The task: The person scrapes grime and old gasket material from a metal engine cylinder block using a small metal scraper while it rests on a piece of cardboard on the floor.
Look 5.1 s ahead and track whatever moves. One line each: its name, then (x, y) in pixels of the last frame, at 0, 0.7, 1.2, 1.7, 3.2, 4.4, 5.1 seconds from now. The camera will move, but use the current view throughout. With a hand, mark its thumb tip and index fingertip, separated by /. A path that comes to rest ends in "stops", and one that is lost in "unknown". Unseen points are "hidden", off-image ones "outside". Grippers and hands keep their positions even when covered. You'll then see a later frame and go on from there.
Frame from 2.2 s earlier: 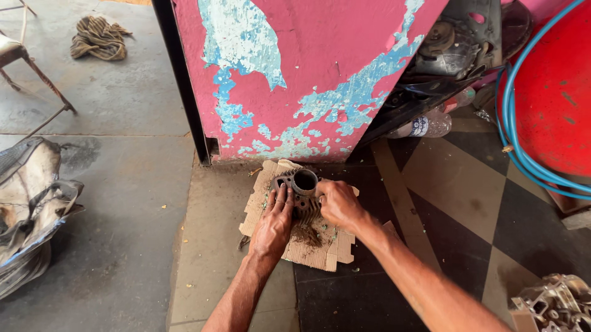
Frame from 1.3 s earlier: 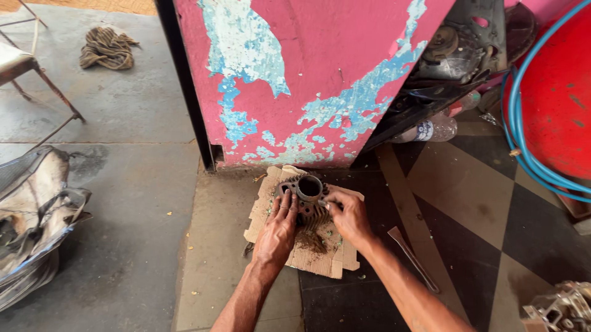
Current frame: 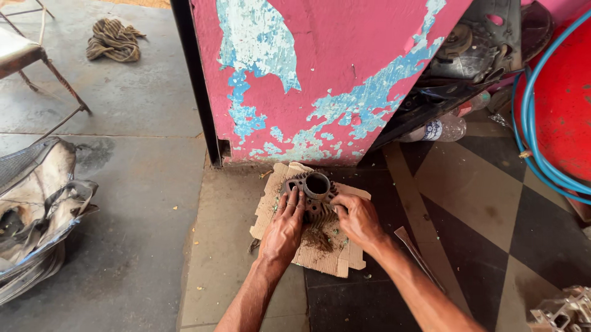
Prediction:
small metal scraper: (334, 206) (333, 208) (331, 207) (337, 217) (336, 208) (332, 203) (332, 205)
right hand: (338, 208)/(332, 202) (338, 207)/(334, 204) (336, 210)/(333, 208) (342, 220)/(339, 220) (342, 208)/(340, 207) (339, 210)/(335, 205) (347, 214)/(340, 215)

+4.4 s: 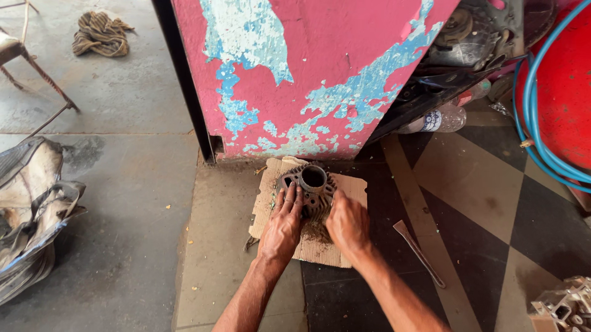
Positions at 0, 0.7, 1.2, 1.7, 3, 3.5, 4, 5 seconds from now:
right hand: (339, 206)/(335, 201) (347, 209)/(340, 210) (343, 188)/(338, 194) (349, 201)/(343, 204) (339, 199)/(336, 197) (342, 202)/(340, 205) (344, 196)/(339, 196) (337, 202)/(333, 203)

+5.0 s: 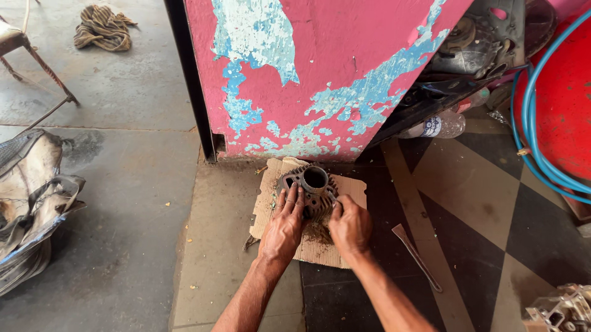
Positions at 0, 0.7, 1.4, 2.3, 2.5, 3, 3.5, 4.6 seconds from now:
left hand: (305, 220)/(300, 187) (305, 218)/(299, 187) (304, 220)/(299, 189) (303, 219)/(299, 188) (299, 219)/(299, 188) (302, 220)/(300, 187) (304, 219)/(298, 188) (303, 171)/(286, 166)
right hand: (337, 203)/(333, 205) (335, 204)/(338, 199) (333, 205)/(329, 204) (337, 202)/(335, 204) (333, 206)/(333, 203) (346, 201)/(344, 203) (340, 201)/(335, 192) (344, 201)/(338, 195)

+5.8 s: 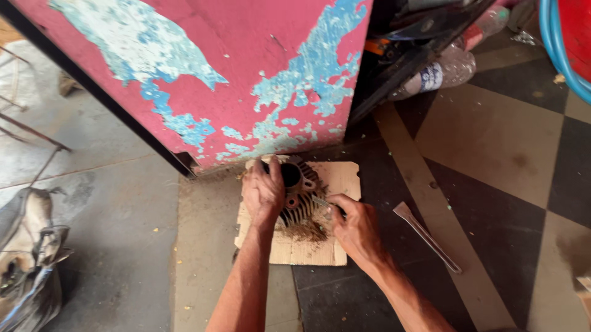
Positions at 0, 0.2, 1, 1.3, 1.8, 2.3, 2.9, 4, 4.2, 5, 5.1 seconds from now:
small metal scraper: (322, 202) (320, 207) (317, 221) (312, 209) (311, 213) (307, 204) (312, 219) (312, 198) (307, 206) (312, 206) (313, 210)
left hand: (275, 157)/(260, 157) (271, 159)/(265, 168) (268, 159)/(262, 169) (268, 157)/(263, 171) (267, 158)/(261, 169) (271, 156)/(261, 155) (271, 157)/(263, 167) (271, 157)/(265, 168) (271, 156)/(262, 160) stops
right hand: (333, 210)/(327, 201) (326, 213)/(321, 204) (321, 221)/(314, 215) (321, 214)/(314, 203) (315, 214)/(311, 205) (314, 211)/(311, 196) (320, 224)/(312, 212) (322, 205)/(319, 203) (316, 211)/(314, 207) (318, 219)/(315, 207) (316, 217)/(314, 206)

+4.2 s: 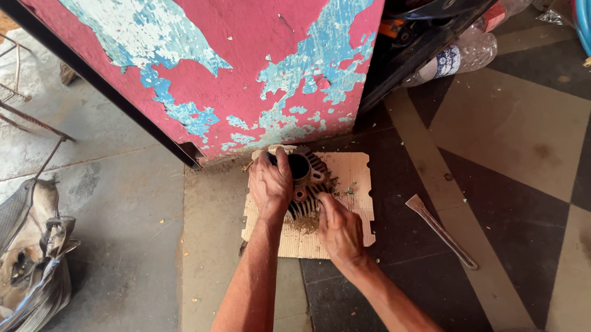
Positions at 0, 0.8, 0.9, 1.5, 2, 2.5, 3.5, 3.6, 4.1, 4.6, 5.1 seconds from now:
small metal scraper: (317, 200) (321, 200) (323, 204) (313, 196) (304, 217) (309, 218) (339, 199) (340, 197) (335, 202) (331, 189) (329, 192)
right hand: (326, 205)/(324, 201) (328, 213)/(325, 201) (326, 212)/(323, 200) (326, 200)/(326, 201) (314, 226)/(312, 223) (314, 225)/(313, 221) (346, 203)/(345, 201) (346, 201)/(347, 200) (341, 213)/(341, 195) (343, 202)/(337, 197) (337, 202)/(335, 198)

